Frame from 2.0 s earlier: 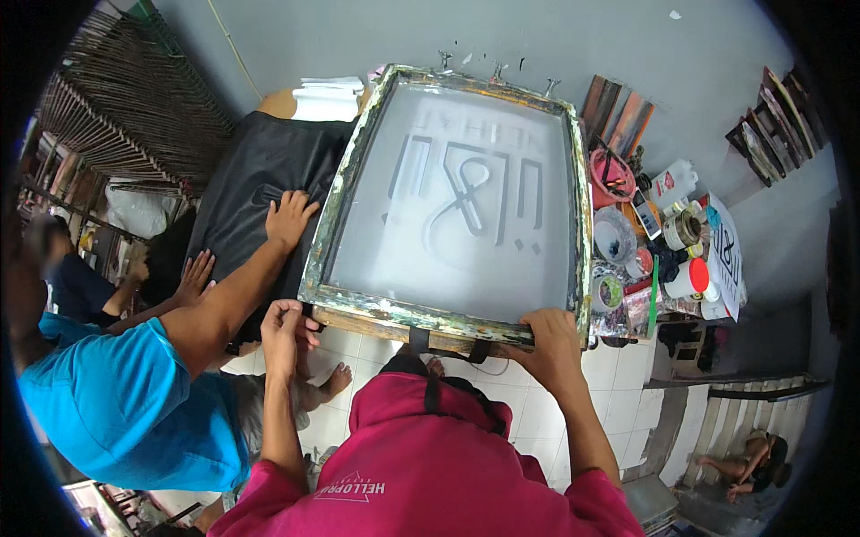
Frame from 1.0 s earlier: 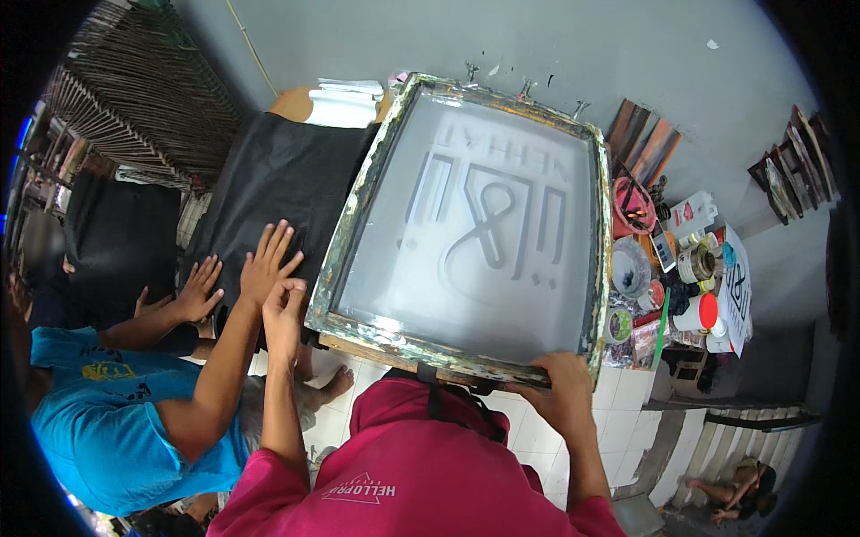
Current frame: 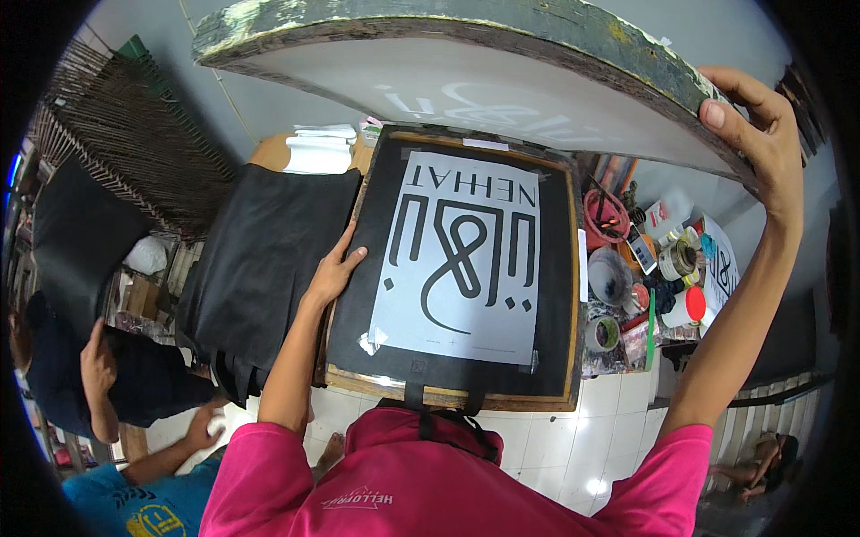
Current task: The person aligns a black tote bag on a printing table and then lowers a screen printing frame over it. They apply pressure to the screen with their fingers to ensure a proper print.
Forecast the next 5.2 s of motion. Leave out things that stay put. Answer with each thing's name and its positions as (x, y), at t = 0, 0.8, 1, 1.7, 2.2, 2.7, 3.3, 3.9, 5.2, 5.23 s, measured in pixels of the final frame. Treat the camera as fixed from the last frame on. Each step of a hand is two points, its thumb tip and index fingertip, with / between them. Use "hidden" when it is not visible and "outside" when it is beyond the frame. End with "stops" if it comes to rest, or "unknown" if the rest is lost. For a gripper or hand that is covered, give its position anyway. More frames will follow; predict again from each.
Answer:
paint-stained screen printing frame: (484, 78) (473, 176) (450, 244) (452, 253) (454, 252) (460, 257) (460, 258) (457, 261) (524, 61) (520, 60)
black tote bag with taped paper design: (460, 263) (451, 285) hidden hidden hidden hidden hidden hidden (461, 264) (461, 264)
left hand: (365, 249)/(353, 222) (337, 255)/(336, 248) (326, 272)/(334, 268) (334, 267)/(341, 258) (335, 259)/(340, 248) (314, 280)/(323, 273) (309, 313)/(316, 305) (324, 329)/(319, 307) (362, 231)/(360, 206) (362, 231)/(361, 206)
right hand: (702, 107)/(691, 84) (658, 282)/(672, 220) (547, 397)/(568, 361) (510, 407)/(521, 384) (511, 407)/(524, 387) (505, 405)/(516, 385) (504, 402)/(515, 381) (510, 405)/(520, 378) (703, 26)/(722, 76) (702, 23)/(721, 71)

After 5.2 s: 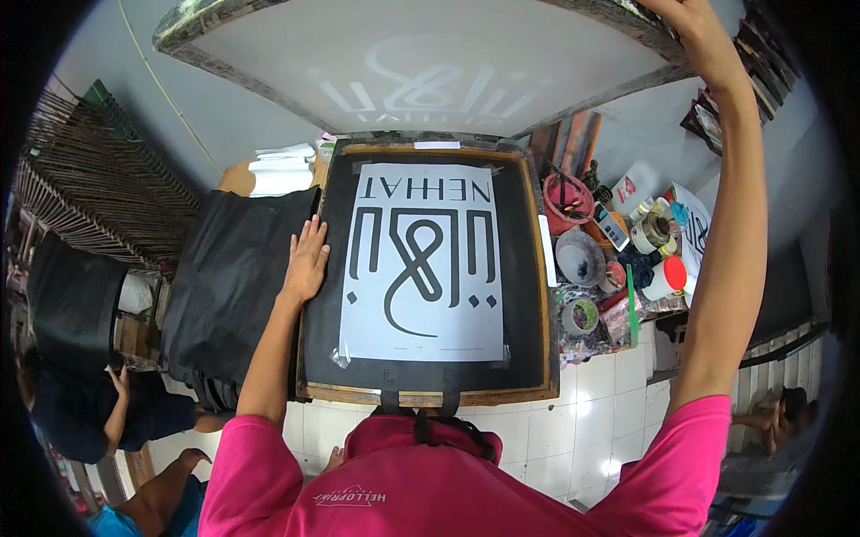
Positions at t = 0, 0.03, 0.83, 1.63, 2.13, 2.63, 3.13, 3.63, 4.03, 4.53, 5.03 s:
paint-stained screen printing frame: (430, 60) (427, 60) (402, 86) (411, 263) stops
left hand: (324, 247)/(321, 223) (325, 247)/(321, 223) (315, 241)/(309, 218) (280, 311)/(286, 301) (293, 300)/(300, 291) (296, 302)/(303, 293) (315, 268)/(315, 257) stops
right hand: outside/(644, 28) outside/(641, 24) (614, 62)/(622, 70) (491, 398)/(505, 374) (491, 398)/(503, 372) (497, 400)/(506, 373) stops

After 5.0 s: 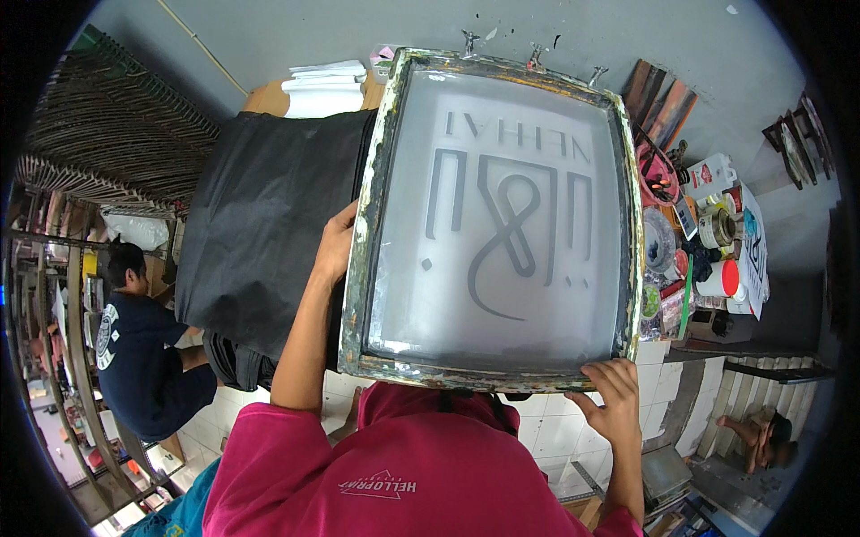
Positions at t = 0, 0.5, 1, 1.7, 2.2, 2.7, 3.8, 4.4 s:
paint-stained screen printing frame: (497, 217) (496, 220) (501, 216) (503, 222) (504, 230) (522, 243) (506, 228) (500, 216)
left hand: (374, 217)/(373, 204) (373, 216)/(373, 205) (347, 203)/(355, 195) (374, 158)/(383, 162) (392, 198)/(364, 161) (452, 361)/(458, 324) (381, 250)/(357, 213) (378, 256)/(358, 206)
right hand: (571, 395)/(587, 371) (571, 395)/(587, 371) (567, 391)/(582, 369) (558, 409)/(584, 402) (540, 400)/(566, 387) (545, 403)/(569, 385) (492, 409)/(547, 391) (451, 397)/(526, 391)

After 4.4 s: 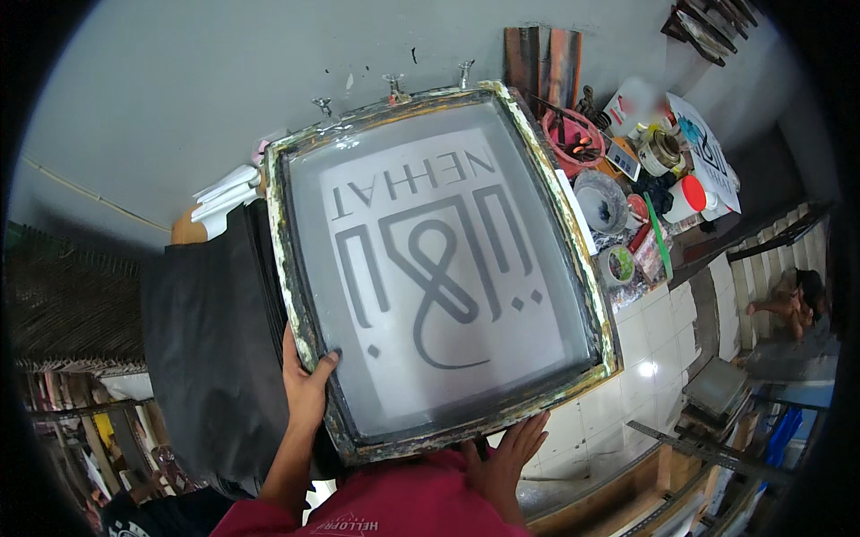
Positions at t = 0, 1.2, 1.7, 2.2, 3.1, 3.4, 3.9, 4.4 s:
paint-stained screen printing frame: (430, 266) (428, 261) (427, 256) (424, 247) (422, 254) (433, 258) (432, 269) (439, 270)
left hand: (334, 357)/(298, 316) (327, 371)/(302, 328) (336, 370)/(306, 323) (339, 369)/(305, 325) (334, 369)/(302, 324) (336, 360)/(306, 318) (326, 340)/(300, 316) (326, 341)/(299, 308)
right hand: (463, 445)/(530, 413) (450, 456)/(503, 426) (463, 462)/(503, 436) (470, 462)/(505, 435) (488, 452)/(519, 425) (595, 409)/(621, 392) (569, 289)/(581, 259) (568, 282)/(579, 257)

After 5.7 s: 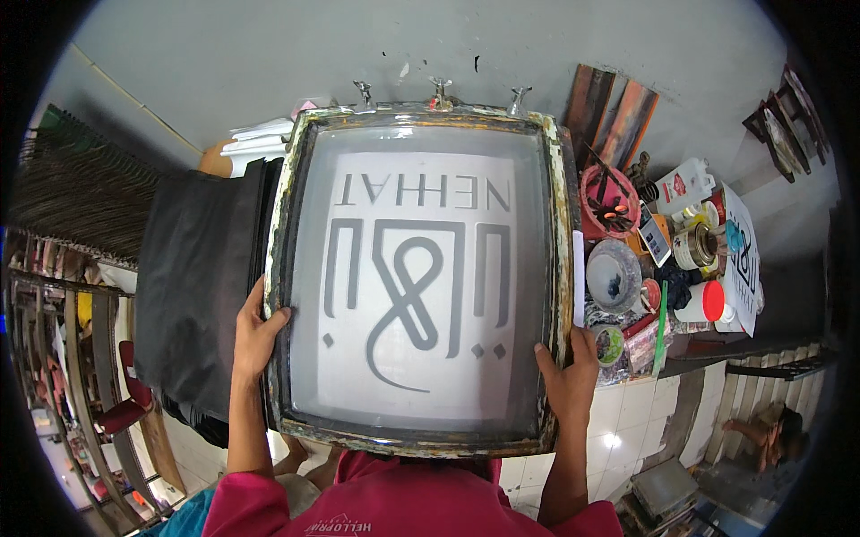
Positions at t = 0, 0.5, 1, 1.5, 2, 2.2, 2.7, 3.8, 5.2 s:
paint-stained screen printing frame: (419, 275) (425, 273) (424, 272) (423, 271) (432, 270) (439, 270) (437, 270) (418, 270) (413, 270)
left hand: (286, 313)/(275, 276) (353, 188)/(344, 156) (454, 84)/(426, 93) (454, 53)/(419, 75) (524, 99)/(509, 99) (524, 97)/(511, 96) (531, 61)/(500, 83) (372, 85)/(352, 93) (297, 305)/(281, 257)
right hand: (543, 351)/(564, 325) (556, 291)/(579, 263) (531, 309)/(561, 277) (524, 311)/(557, 277) (521, 311)/(556, 276) (522, 311)/(558, 277) (520, 310)/(555, 277) (528, 313)/(561, 278) (554, 349)/(570, 316)

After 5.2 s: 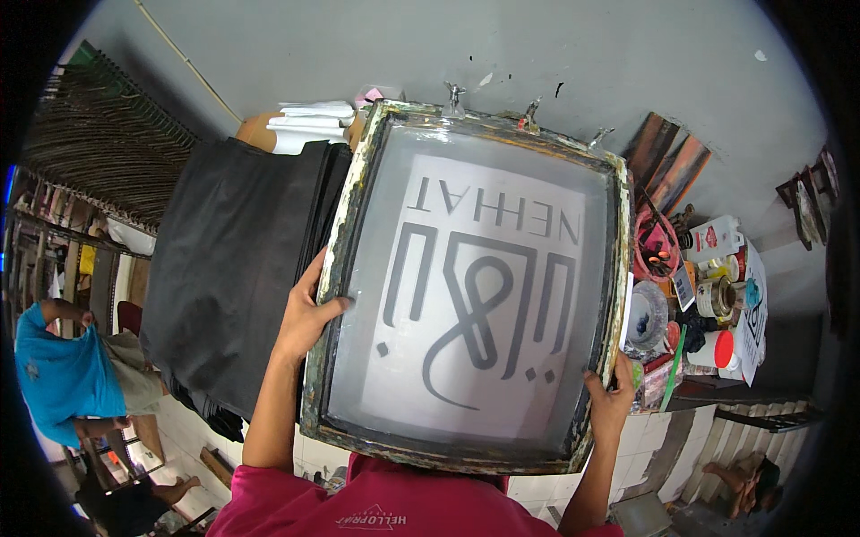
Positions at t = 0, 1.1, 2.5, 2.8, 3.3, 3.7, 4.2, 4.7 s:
paint-stained screen printing frame: (477, 286) (477, 276) stops
left hand: (348, 306)/(332, 250) (348, 309)/(333, 252) (344, 312)/(330, 256) (338, 314)/(325, 257) (330, 309)/(317, 257) stops
right hand: (590, 377)/(609, 349) (596, 382)/(613, 352) (593, 384)/(612, 356) (590, 385)/(611, 356) (580, 384)/(605, 355) stops

